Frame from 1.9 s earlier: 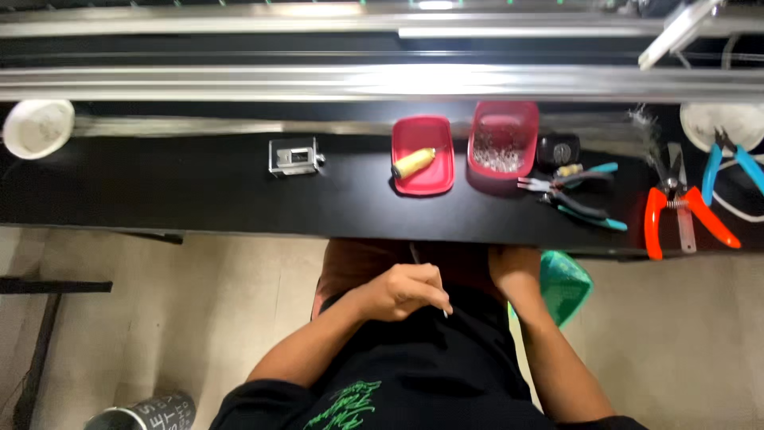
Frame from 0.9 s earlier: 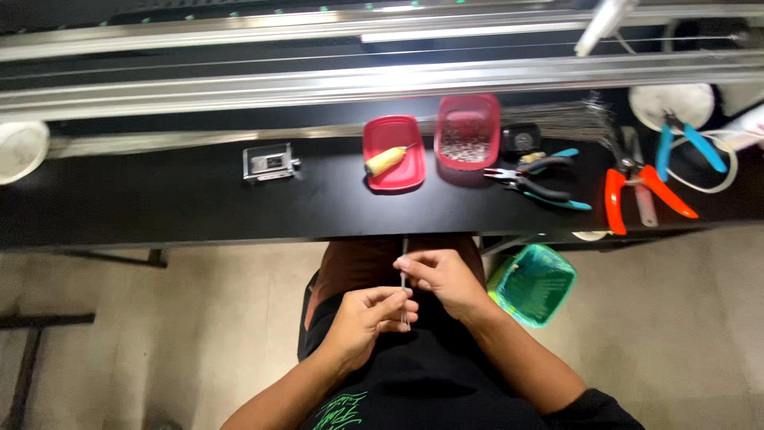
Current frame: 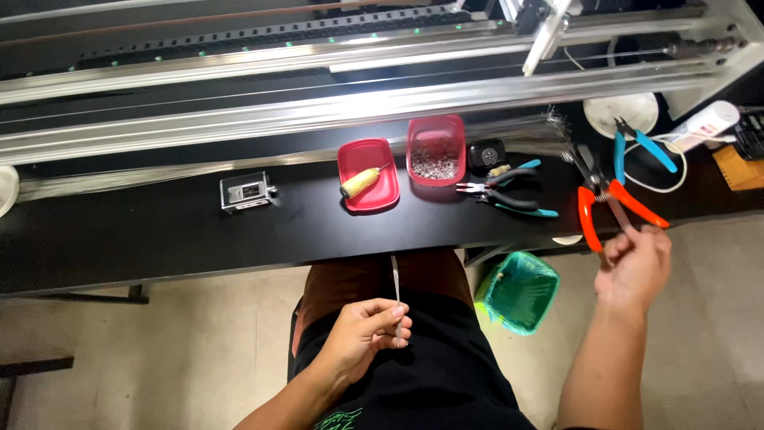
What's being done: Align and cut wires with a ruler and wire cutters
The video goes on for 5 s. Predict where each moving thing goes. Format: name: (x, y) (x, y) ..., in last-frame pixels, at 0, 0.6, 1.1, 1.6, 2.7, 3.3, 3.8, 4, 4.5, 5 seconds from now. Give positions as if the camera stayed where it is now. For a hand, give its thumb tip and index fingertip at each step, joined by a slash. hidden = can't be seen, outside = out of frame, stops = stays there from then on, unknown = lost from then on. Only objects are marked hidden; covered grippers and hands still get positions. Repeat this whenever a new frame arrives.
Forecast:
thin silver wire bundle: (396, 290) (395, 288) (388, 294) (386, 296) (378, 286) (375, 284) (375, 280) stops
small steel ruler: (609, 197) (634, 209) (455, 308) (372, 351) (358, 353) (364, 350) (361, 346) (361, 345) (358, 344) (352, 344)
orange-handled wire cutters: (604, 197) (604, 197) (604, 197) (604, 197) (604, 197) (604, 197) (604, 197) (604, 197) (610, 192) (418, 299)
left hand: (404, 310)/(409, 312) (403, 309)/(408, 312) (394, 305)/(392, 307) (391, 304)/(388, 309) (367, 306)/(385, 305) (376, 300)/(385, 303) (373, 298)/(385, 300) (377, 296)/(389, 301) (375, 298)/(388, 304) (366, 301)/(380, 301)
right hand: (631, 232)/(644, 233) (646, 227)/(645, 228) (508, 359)/(507, 361) (399, 293)/(390, 294) (370, 280)/(370, 279) (362, 290)/(361, 288) (379, 288)/(378, 282) (515, 243)/(516, 239) (594, 204)/(616, 186) (421, 313)/(398, 297)

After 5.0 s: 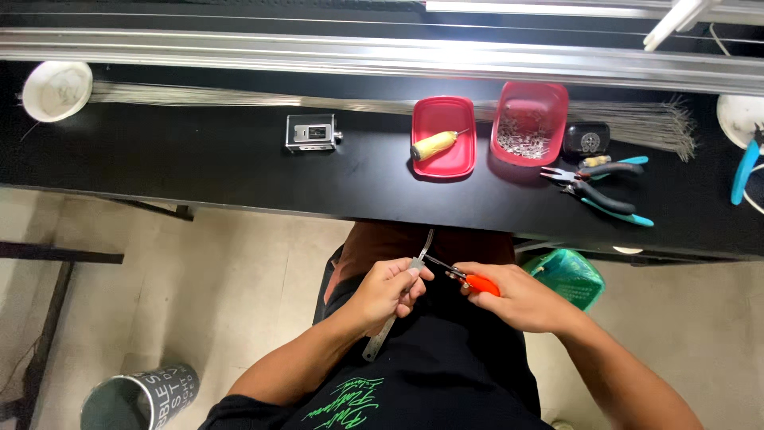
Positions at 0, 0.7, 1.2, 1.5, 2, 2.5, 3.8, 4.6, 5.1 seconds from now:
thin silver wire bundle: (426, 247) (425, 246) (456, 241) (456, 241) (456, 241) (457, 242) (440, 250) (422, 280) (423, 249)
small steel ruler: (393, 311) (391, 309) (391, 239) (391, 190) (413, 237) (431, 276) (411, 275) (382, 289) (402, 286)
orange-handled wire cutters: (472, 281) (454, 274) (549, 291) (525, 219) (521, 192) stops
left hand: (415, 270)/(430, 274) (417, 268)/(429, 272) (434, 223)/(451, 218) (452, 189)/(455, 188) (420, 251)/(441, 231) (451, 220)/(446, 221) (439, 259)/(430, 263) (426, 273)/(415, 290) (421, 247)/(428, 267)
right hand: (475, 297)/(451, 274) (450, 289)/(426, 269) (540, 307)/(515, 269) (522, 238)/(509, 193) (506, 208)/(521, 160) (504, 196)/(529, 166) (441, 272)/(436, 259) (427, 250)/(429, 240) (419, 237)/(426, 241)

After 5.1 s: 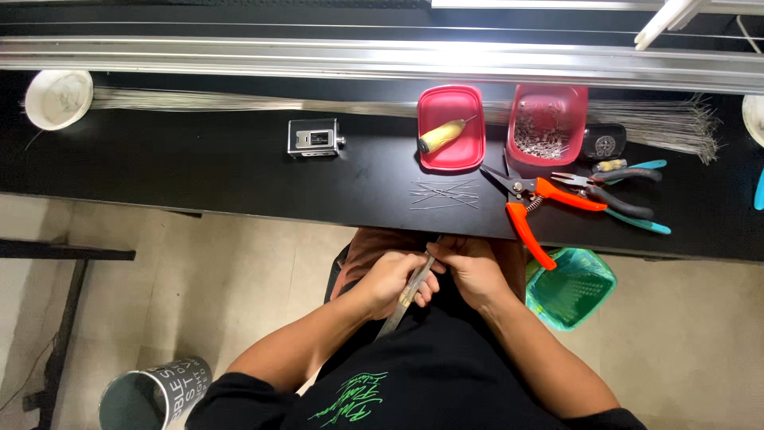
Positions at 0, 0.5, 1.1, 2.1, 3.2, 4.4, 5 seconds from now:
thin silver wire bundle: (430, 257) (431, 255) (436, 252) (430, 248) (454, 244) (453, 247) (451, 252)
small steel ruler: (408, 295) (408, 298) (412, 287) (408, 282) (427, 276) (415, 283) (420, 283)
orange-handled wire cutters: (529, 198) (529, 198) (528, 197) (469, 286) (497, 315) (540, 202) (540, 202)
left hand: (428, 255)/(435, 275) (435, 254)/(440, 282) (428, 269)/(435, 289) (420, 267)/(433, 279) (429, 281)/(438, 286) (429, 216)/(436, 227) (450, 242)/(448, 241)
right hand: (426, 244)/(433, 249) (426, 244)/(431, 251) (498, 237)/(530, 200) (465, 298)/(448, 273) (492, 328)/(473, 293) (496, 284)/(486, 273) (455, 263)/(448, 255)

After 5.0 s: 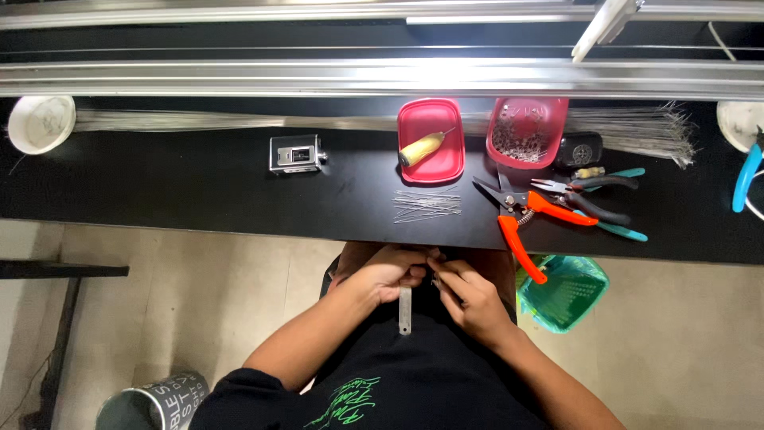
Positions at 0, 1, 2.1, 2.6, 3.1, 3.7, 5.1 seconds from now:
thin silver wire bundle: (434, 265) (431, 272) (426, 283) (420, 295) (413, 269) (412, 266) (408, 258)
small steel ruler: (406, 296) (408, 297) (387, 299) (377, 312) (392, 308) (390, 312) (391, 284)
orange-handled wire cutters: (521, 211) (521, 211) (521, 211) (521, 211) (521, 211) (521, 211) (481, 315)
left hand: (435, 254)/(433, 253) (443, 254)/(435, 262) (432, 294)/(425, 294) (417, 296)/(413, 307) (412, 270)/(426, 285) (414, 272)/(424, 284) (402, 273)/(411, 290)
right hand: (437, 277)/(429, 269) (431, 289)/(428, 272) (435, 275)/(428, 278) (425, 264)/(425, 258) (414, 249)/(425, 265) (411, 254)/(418, 261) (465, 318)/(449, 279)

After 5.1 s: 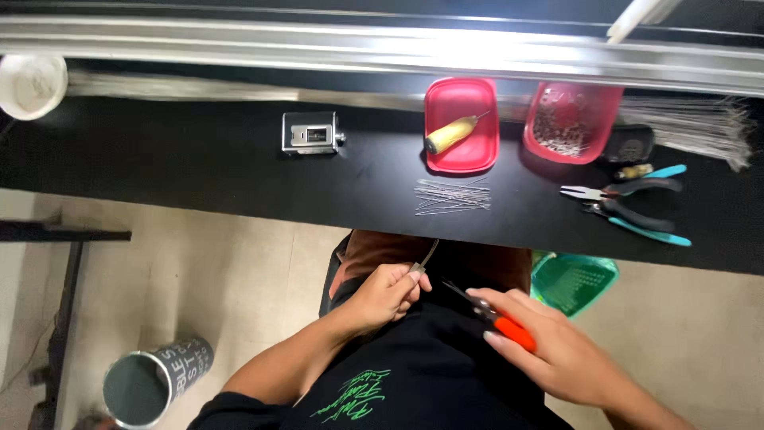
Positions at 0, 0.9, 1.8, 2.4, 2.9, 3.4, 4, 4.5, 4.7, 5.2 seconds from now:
thin silver wire bundle: (427, 257) (434, 258) (449, 255) (449, 255) (449, 255) (436, 266) (451, 271) (470, 268) (479, 270) (457, 271)
small steel ruler: (406, 282) (409, 288) (442, 276) (401, 222) (371, 288) (397, 283) (404, 278) (410, 283) stops
orange-handled wire cutters: (501, 321) (460, 307) (588, 257) (548, 208) stops
left hand: (418, 271)/(427, 289) (420, 282)/(431, 300) (444, 275)/(457, 296) (448, 226)/(474, 199) (401, 247)/(416, 256) (438, 245)/(442, 252) (450, 250)/(452, 255) (458, 264)/(452, 266) (460, 269)/(455, 269) (455, 270)/(447, 267)
right hand: (490, 332)/(472, 286) (451, 312)/(433, 291) (561, 278)/(573, 216) (517, 225)/(540, 183) (459, 259)/(459, 230) (448, 223)/(454, 218) (437, 294)/(437, 273) (446, 293)/(443, 278) stops

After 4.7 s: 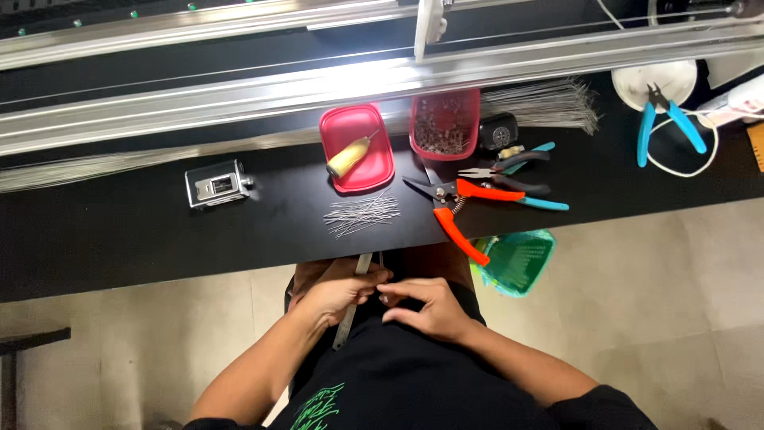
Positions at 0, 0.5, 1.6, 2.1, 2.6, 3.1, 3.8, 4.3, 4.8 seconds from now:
thin silver wire bundle: (382, 272) (365, 279) (360, 284) (346, 268) (348, 272) (356, 265) (350, 271) (343, 271) (340, 267)
small steel ruler: (352, 301) (352, 302) (339, 311) (348, 307) (347, 310) (345, 308) (347, 303) (340, 318) (335, 323)
orange-handled wire cutters: (454, 202) (454, 202) (454, 202) (454, 202) (454, 202) (454, 202) (457, 209) (483, 294) (404, 289)
left hand: (392, 275)/(390, 277) (391, 277)/(385, 277) (375, 273)/(377, 281) (365, 262)/(376, 273) (366, 262)/(375, 281) (368, 276)/(374, 287) (361, 280)/(373, 299) stops
right hand: (385, 308)/(378, 287) (378, 307)/(373, 288) (379, 247)/(379, 246) (361, 239)/(365, 243) (361, 246)/(371, 249) (375, 258)/(376, 257) (434, 246)/(450, 194) (453, 303)/(427, 263) (396, 300)/(378, 292)

